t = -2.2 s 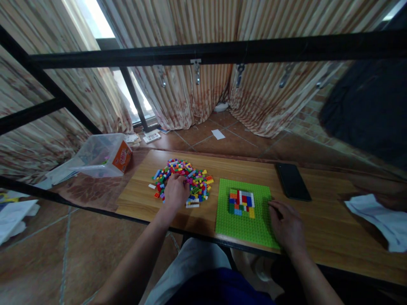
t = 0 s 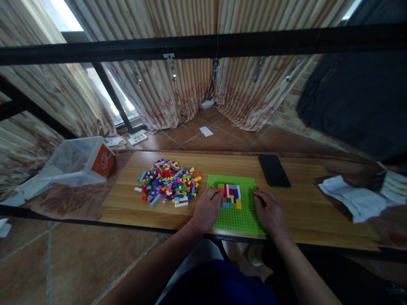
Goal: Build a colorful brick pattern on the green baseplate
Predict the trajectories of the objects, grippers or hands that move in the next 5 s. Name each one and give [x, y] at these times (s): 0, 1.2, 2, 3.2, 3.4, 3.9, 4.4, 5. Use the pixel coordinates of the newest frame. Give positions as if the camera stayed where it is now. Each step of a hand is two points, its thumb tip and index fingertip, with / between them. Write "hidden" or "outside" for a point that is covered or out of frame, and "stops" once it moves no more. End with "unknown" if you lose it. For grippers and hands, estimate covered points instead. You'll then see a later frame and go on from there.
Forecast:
left hand: [221, 199]/[225, 196] [186, 195]/[189, 189] [179, 179]/[178, 181] [215, 195]/[218, 197] [218, 195]/[221, 196] [219, 195]/[220, 196] [219, 190]/[218, 190] [222, 191]/[218, 190]

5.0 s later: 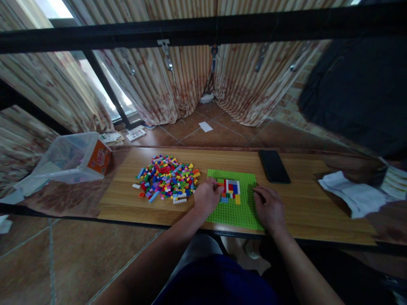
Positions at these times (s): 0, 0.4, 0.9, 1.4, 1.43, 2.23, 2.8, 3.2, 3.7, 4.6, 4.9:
magenta brick: [221, 189] [219, 190] [212, 190] stops
long white brick: [180, 201] [180, 201] [180, 201] [180, 201] [180, 201] [180, 201] [179, 203] [199, 210] [221, 198] stops
left hand: [221, 188]/[217, 187] [216, 190]/[216, 189] [141, 187]/[142, 185] [137, 182]/[137, 179] [137, 182]/[138, 179] [138, 182]/[142, 179] [138, 181]/[141, 180] stops
right hand: [256, 195]/[253, 191] [256, 195]/[252, 191] [253, 187]/[250, 185] [211, 172]/[218, 166] [211, 172]/[218, 166] [213, 172]/[213, 166] [183, 205]/[182, 205] [205, 214]/[203, 211] [226, 200]/[223, 198] [229, 211]/[226, 202] [220, 213]/[218, 199]

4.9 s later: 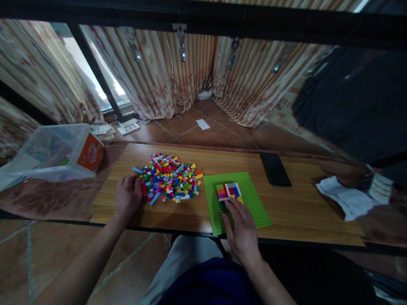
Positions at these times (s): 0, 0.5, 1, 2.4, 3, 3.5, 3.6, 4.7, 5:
green baseplate with brick pattern: [234, 202] [234, 202] [235, 201] [233, 195] stops
long white brick: [225, 199] [225, 198] [224, 199] [222, 192] stops
left hand: [139, 180]/[140, 178] [140, 180]/[141, 178] [140, 180]/[142, 179] [141, 180]/[142, 178] [141, 180]/[141, 179] [141, 180]/[142, 179] [140, 180]/[142, 178] [218, 186]/[215, 185] [218, 186]/[216, 187]
right hand: [226, 216]/[224, 202] [219, 216]/[220, 198] [219, 217]/[221, 198] [215, 209]/[218, 191] [215, 208]/[218, 189] [230, 194]/[233, 180] [232, 187]/[235, 176] stops

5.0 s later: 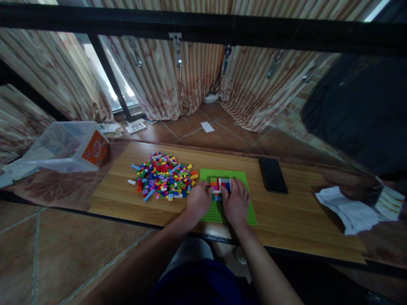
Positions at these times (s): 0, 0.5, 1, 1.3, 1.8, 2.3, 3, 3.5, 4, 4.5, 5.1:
small pale green brick: hidden hidden hidden hidden hidden hidden [206, 190] [208, 192] [208, 191] [212, 192] [218, 194]
left hand: [211, 188]/[210, 188] [211, 188]/[210, 189] [206, 186]/[209, 191] [208, 191]/[209, 190] [192, 198]/[194, 188] [177, 188]/[180, 184] [207, 195]/[208, 192] [209, 195]/[211, 192] [209, 194]/[211, 191] [212, 196]/[213, 196] [218, 195]/[217, 192]
right hand: [224, 187]/[231, 179] [223, 188]/[231, 179] [229, 189]/[230, 180] [228, 189]/[230, 181] [228, 191]/[232, 183] [238, 192]/[235, 185] stops

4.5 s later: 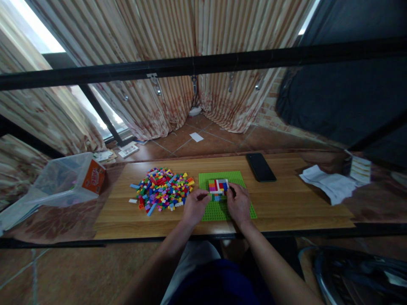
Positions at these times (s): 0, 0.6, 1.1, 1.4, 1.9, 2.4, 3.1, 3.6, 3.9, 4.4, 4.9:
small pale green brick: [211, 194] [216, 196] [216, 196] stops
red brick: hidden hidden hidden hidden hidden hidden hidden [141, 203] [144, 202] [186, 202] [213, 197]
left hand: [210, 197]/[211, 197] [216, 196]/[214, 193] [215, 195]/[212, 193] [215, 195]/[213, 194] [194, 195]/[198, 199] [168, 216]/[171, 212] [176, 211]/[177, 202] [142, 207]/[143, 200] [144, 206]/[146, 200] [183, 206]/[185, 201] [211, 201]/[213, 195]

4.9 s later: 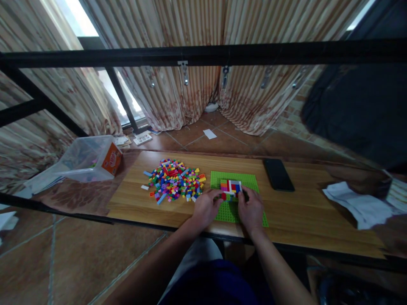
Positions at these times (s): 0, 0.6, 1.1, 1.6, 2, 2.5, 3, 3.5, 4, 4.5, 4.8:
small orange brick: [203, 180] [203, 180] [203, 180] [203, 180] [203, 180] [203, 180] [203, 180] [203, 180] [200, 180] [256, 202] [254, 202]
left hand: [221, 200]/[224, 195] [220, 194]/[218, 188] [225, 193]/[219, 188] [226, 194]/[219, 190] [222, 192]/[222, 197] [226, 200]/[221, 197] [224, 205]/[224, 198] [192, 217]/[197, 211] [200, 211]/[203, 214] [201, 210]/[204, 211] [201, 210]/[204, 210]
right hand: [241, 193]/[240, 187] [242, 193]/[240, 187] [241, 193]/[240, 187] [241, 193]/[240, 188] [241, 193]/[239, 188] [240, 193]/[239, 188] [234, 190]/[233, 185] [203, 179]/[203, 173] [200, 181]/[200, 180] [256, 204]/[255, 200] [255, 204]/[252, 200]

